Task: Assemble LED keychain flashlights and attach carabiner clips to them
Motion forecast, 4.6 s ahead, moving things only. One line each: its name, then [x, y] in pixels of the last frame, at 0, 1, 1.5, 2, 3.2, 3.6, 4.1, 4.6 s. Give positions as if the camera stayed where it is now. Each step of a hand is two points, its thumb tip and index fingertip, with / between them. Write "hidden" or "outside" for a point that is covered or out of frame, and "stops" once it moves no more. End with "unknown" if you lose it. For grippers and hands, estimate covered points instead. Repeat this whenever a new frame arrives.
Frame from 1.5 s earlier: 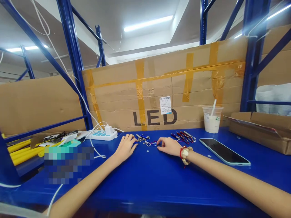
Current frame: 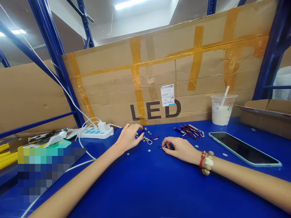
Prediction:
blue flashlight body: hidden [126, 127] [138, 136] [139, 139] [141, 140] stops
left hand: [142, 133]/[142, 131] [130, 129]/[128, 123] [140, 140]/[140, 140] [142, 143]/[143, 142] [144, 146]/[142, 145] [144, 146]/[142, 146] [146, 146]/[142, 145] [147, 147]/[143, 146]

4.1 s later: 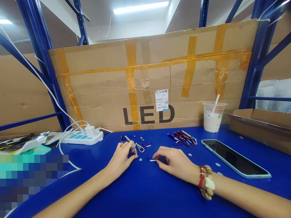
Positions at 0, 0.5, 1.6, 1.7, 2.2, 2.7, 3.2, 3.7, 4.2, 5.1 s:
blue flashlight body: [132, 147] [133, 148] [131, 146] [131, 147] [138, 153] [137, 153] [136, 153] [137, 153] [137, 155] [134, 150]
left hand: [137, 155]/[133, 153] [139, 156]/[134, 154] [136, 153]/[132, 152] [137, 153]/[133, 153] [144, 158]/[141, 158] [142, 157]/[138, 159] [141, 157]/[138, 158] [141, 157]/[138, 159] [142, 158]/[139, 160] [139, 154]/[136, 155]
right hand: [160, 160]/[154, 161] [160, 160]/[154, 161] [159, 156]/[154, 156] [157, 155]/[153, 153] [157, 147]/[153, 152] [154, 153]/[150, 154] [154, 157]/[149, 154] [153, 159]/[148, 154] [153, 161]/[148, 151] [153, 157]/[149, 151]

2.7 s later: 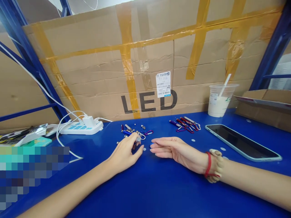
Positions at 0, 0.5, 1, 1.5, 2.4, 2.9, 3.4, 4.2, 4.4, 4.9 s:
blue flashlight body: [137, 141] [136, 141] [137, 141] [138, 143] [134, 138] [134, 138] [131, 135] [138, 143] stops
left hand: [142, 145]/[138, 146] [142, 145]/[139, 146] [142, 145]/[139, 147] [143, 146]/[139, 148] [139, 142]/[136, 143] [140, 143]/[137, 143] [137, 134]/[135, 139] [143, 151]/[140, 148] [144, 151]/[142, 149] [144, 149]/[143, 145]
right hand: [156, 141]/[151, 142] [155, 144]/[150, 142] [155, 146]/[149, 141] [155, 149]/[149, 139] [154, 144]/[150, 138] [153, 146]/[148, 140] [153, 150]/[149, 143] [150, 150]/[148, 143] [149, 151]/[147, 146] [157, 154]/[148, 147]

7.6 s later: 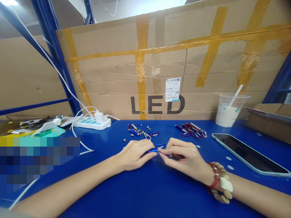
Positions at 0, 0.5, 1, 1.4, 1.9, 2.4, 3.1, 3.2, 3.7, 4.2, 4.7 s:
blue flashlight body: [152, 151] [152, 149] [152, 148] [151, 148] [152, 148] [152, 148] [136, 128] [136, 129] [138, 135] [139, 133] [144, 138]
left hand: [156, 153]/[154, 154] [156, 151]/[153, 152] [155, 150]/[152, 152] [155, 149]/[152, 152] [155, 151]/[152, 152] [155, 148]/[153, 149] [140, 127]/[141, 133] [141, 128]/[142, 131] [141, 138]/[141, 136] [144, 141]/[141, 138] [152, 148]/[146, 144]
right hand: [163, 154]/[159, 153] [163, 153]/[159, 151] [163, 151]/[158, 148] [162, 150]/[158, 147] [161, 150]/[158, 149] [161, 152]/[157, 150] [162, 153]/[154, 144] [162, 154]/[154, 147] [161, 154]/[154, 151] [161, 154]/[154, 151] [162, 152]/[156, 149]

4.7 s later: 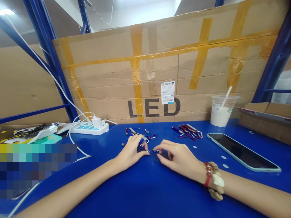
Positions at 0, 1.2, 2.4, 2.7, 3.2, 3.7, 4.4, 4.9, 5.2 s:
blue flashlight body: [141, 141] [147, 149] [147, 148] [147, 153] [150, 154] [151, 156] [151, 156] [133, 134] [137, 137]
left hand: [150, 151]/[143, 148] [155, 158]/[149, 155] [152, 151]/[148, 153] [150, 156]/[147, 157] [153, 158]/[150, 159] [155, 160]/[150, 161] [155, 161]/[149, 160] [140, 139]/[138, 132] [141, 143]/[141, 138]
right hand: [160, 155]/[154, 152] [159, 160]/[155, 160] [157, 157]/[156, 159] [156, 154]/[157, 157] [157, 158]/[154, 156] [159, 158]/[155, 156] [157, 159]/[155, 157] [160, 152]/[154, 141] [160, 153]/[153, 142]

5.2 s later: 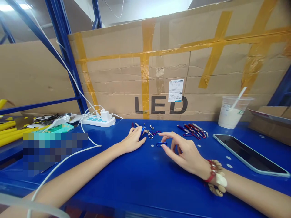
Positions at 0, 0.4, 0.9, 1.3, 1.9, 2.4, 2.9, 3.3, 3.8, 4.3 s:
blue flashlight body: [142, 131] [142, 131] [147, 137] [148, 137] [147, 138] [148, 138] [155, 142] stops
silver button cell battery: [152, 145] [152, 145] hidden hidden hidden [160, 149] [159, 145] [161, 142] hidden hidden
left hand: [146, 137]/[146, 133] [147, 137]/[145, 136] [156, 145]/[152, 142] [159, 148]/[152, 141] [159, 149]/[151, 141] [161, 145]/[154, 142] [159, 143]/[155, 151] [160, 147]/[159, 150] [159, 145]/[155, 153] [159, 144]/[155, 152]
right hand: [164, 146]/[158, 136] [163, 146]/[158, 140] [160, 151]/[157, 147] [160, 153]/[158, 149] [160, 152]/[159, 150] [161, 153]/[161, 151] [162, 146]/[159, 144] [163, 143]/[159, 142] [162, 146]/[159, 145] [162, 138]/[162, 140]

